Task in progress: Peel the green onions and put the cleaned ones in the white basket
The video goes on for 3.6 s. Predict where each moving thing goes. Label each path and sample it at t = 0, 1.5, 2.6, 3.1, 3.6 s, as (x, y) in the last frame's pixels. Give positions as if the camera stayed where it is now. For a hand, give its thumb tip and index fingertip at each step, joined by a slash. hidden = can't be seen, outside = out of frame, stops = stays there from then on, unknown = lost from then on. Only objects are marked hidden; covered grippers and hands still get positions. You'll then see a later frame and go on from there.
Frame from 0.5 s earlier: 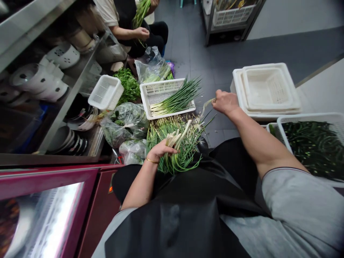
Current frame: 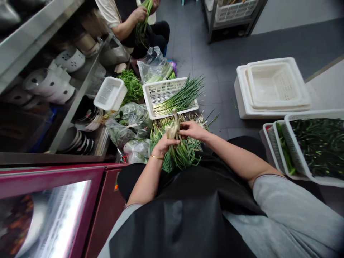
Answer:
bunch of peeled green onions: (173, 142) (171, 138) (177, 140) (170, 130) (171, 136)
single green onion: (177, 126) (175, 118) (182, 127) (181, 114) (181, 120)
left hand: (180, 141)/(180, 135) (181, 133)/(178, 129) (185, 137)/(185, 134) (182, 123)/(177, 121) (180, 132)/(177, 130)
right hand: (177, 133)/(178, 132) (177, 129)/(176, 125) (193, 112)/(194, 113) (181, 129)/(182, 129) (186, 127)/(190, 129)

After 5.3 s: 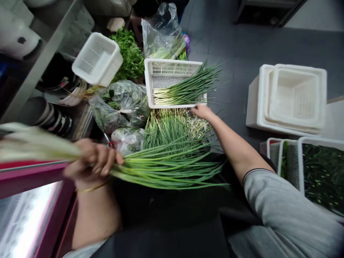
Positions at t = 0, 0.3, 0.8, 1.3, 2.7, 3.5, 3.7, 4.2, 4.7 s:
bunch of peeled green onions: (126, 165) (147, 142) (139, 131) (138, 145) (174, 155) (170, 146) (162, 148) (168, 155) (158, 162)
handful of unpeeled green onions: hidden hidden (170, 124) (179, 131) (195, 145) (191, 133) (195, 133) (196, 139) (257, 103)
left hand: (88, 140)/(101, 152) (147, 127)/(146, 130) (142, 124)/(141, 127) (140, 129)/(140, 130) (192, 148)/(186, 134) (188, 135)/(181, 130) (176, 140)/(170, 132) (181, 149)/(176, 139) (166, 159)/(163, 150)
right hand: (189, 104)/(190, 107) (175, 120)/(176, 121) (164, 116)/(170, 115) (174, 129)/(175, 126) (186, 139)/(187, 136) (178, 128)/(178, 125) (183, 132)/(181, 127) (183, 134)/(191, 136) (247, 88)/(248, 96)

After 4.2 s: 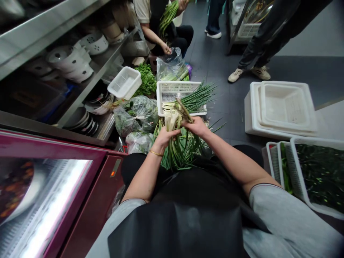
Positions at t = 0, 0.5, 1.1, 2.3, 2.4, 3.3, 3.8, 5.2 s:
bunch of peeled green onions: (172, 138) (164, 145) (173, 137) (165, 135) (165, 137) (169, 141) (165, 134) (173, 135)
handful of unpeeled green onions: (191, 125) (234, 103) (195, 113) (181, 126) (181, 122) (182, 119) (182, 123) (259, 117)
left hand: (180, 131)/(178, 127) (170, 141)/(168, 137) (181, 131)/(179, 126) (171, 127)/(171, 127) (171, 129)/(173, 127) (179, 135)/(176, 133) (172, 125)/(170, 124) (182, 132)/(180, 129)
right hand: (182, 121)/(188, 125) (226, 94)/(227, 99) (181, 109)/(186, 111) (173, 129)/(175, 130) (173, 122)/(175, 123) (169, 118)/(174, 121) (174, 114)/(176, 116) (242, 118)/(246, 120)

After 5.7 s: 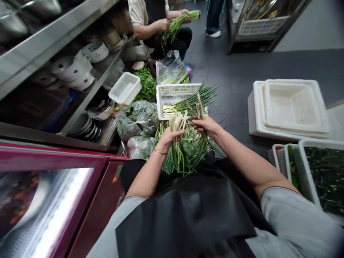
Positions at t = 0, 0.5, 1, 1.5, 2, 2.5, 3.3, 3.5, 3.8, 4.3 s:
bunch of peeled green onions: (176, 138) (171, 143) (174, 144) (171, 142) (176, 143) (177, 143) (186, 134) (188, 131) (184, 140) (171, 145)
handful of unpeeled green onions: (203, 125) (192, 131) (194, 135) (197, 133) (198, 136) (194, 139) (239, 128) (202, 137) (217, 120) (226, 122)
left hand: (186, 131)/(184, 128) (179, 135)/(177, 133) (184, 138)/(181, 133) (180, 135)/(178, 133) (185, 137)/(182, 136) (184, 138)/(182, 135) (196, 125)/(192, 125) (199, 123)/(195, 122) (192, 137)/(193, 133) (176, 141)/(176, 139)
right hand: (192, 120)/(193, 120) (182, 124)/(188, 123) (183, 134)/(186, 131) (186, 132)/(190, 133) (186, 138)/(190, 138) (185, 142)/(189, 141) (223, 126)/(229, 127) (195, 135)/(198, 137) (203, 125)/(202, 119) (213, 115)/(215, 118)

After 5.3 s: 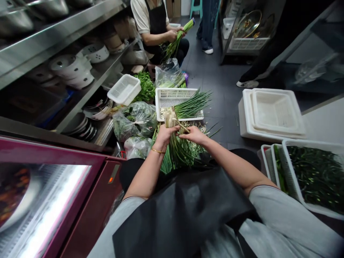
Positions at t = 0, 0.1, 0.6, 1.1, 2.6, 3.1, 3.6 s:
bunch of peeled green onions: (172, 135) (172, 134) (172, 135) (170, 130) (175, 144) (158, 141) (175, 139)
handful of unpeeled green onions: (190, 135) (194, 131) (194, 132) (195, 132) (195, 125) (205, 109) (192, 117)
left hand: (182, 126)/(177, 125) (181, 126)/(177, 126) (182, 128)/(180, 125) (178, 121)/(176, 119) (181, 142)/(183, 135) (168, 131)/(164, 130) (185, 133)/(182, 130)
right hand: (181, 135)/(184, 136) (182, 134)/(185, 135) (183, 132)/(184, 133) (186, 134)/(186, 133) (186, 128)/(185, 128) (189, 111)/(193, 114) (181, 115)/(189, 119)

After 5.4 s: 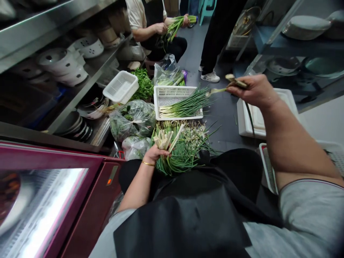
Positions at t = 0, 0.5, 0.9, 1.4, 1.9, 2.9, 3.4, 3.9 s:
bunch of peeled green onions: (164, 153) (172, 147) (173, 146) (173, 148) (175, 137) (172, 140) (173, 142) (174, 149)
handful of unpeeled green onions: hidden (191, 128) (197, 124) (202, 119) (186, 121) (184, 127) (184, 124) (190, 133)
left hand: (169, 154)/(171, 148) (180, 147)/(180, 138) (181, 144)/(179, 138) (182, 146)/(179, 142) (184, 133)/(182, 127) (182, 135)/(178, 133) (184, 138)/(182, 131) (182, 147)/(179, 140)

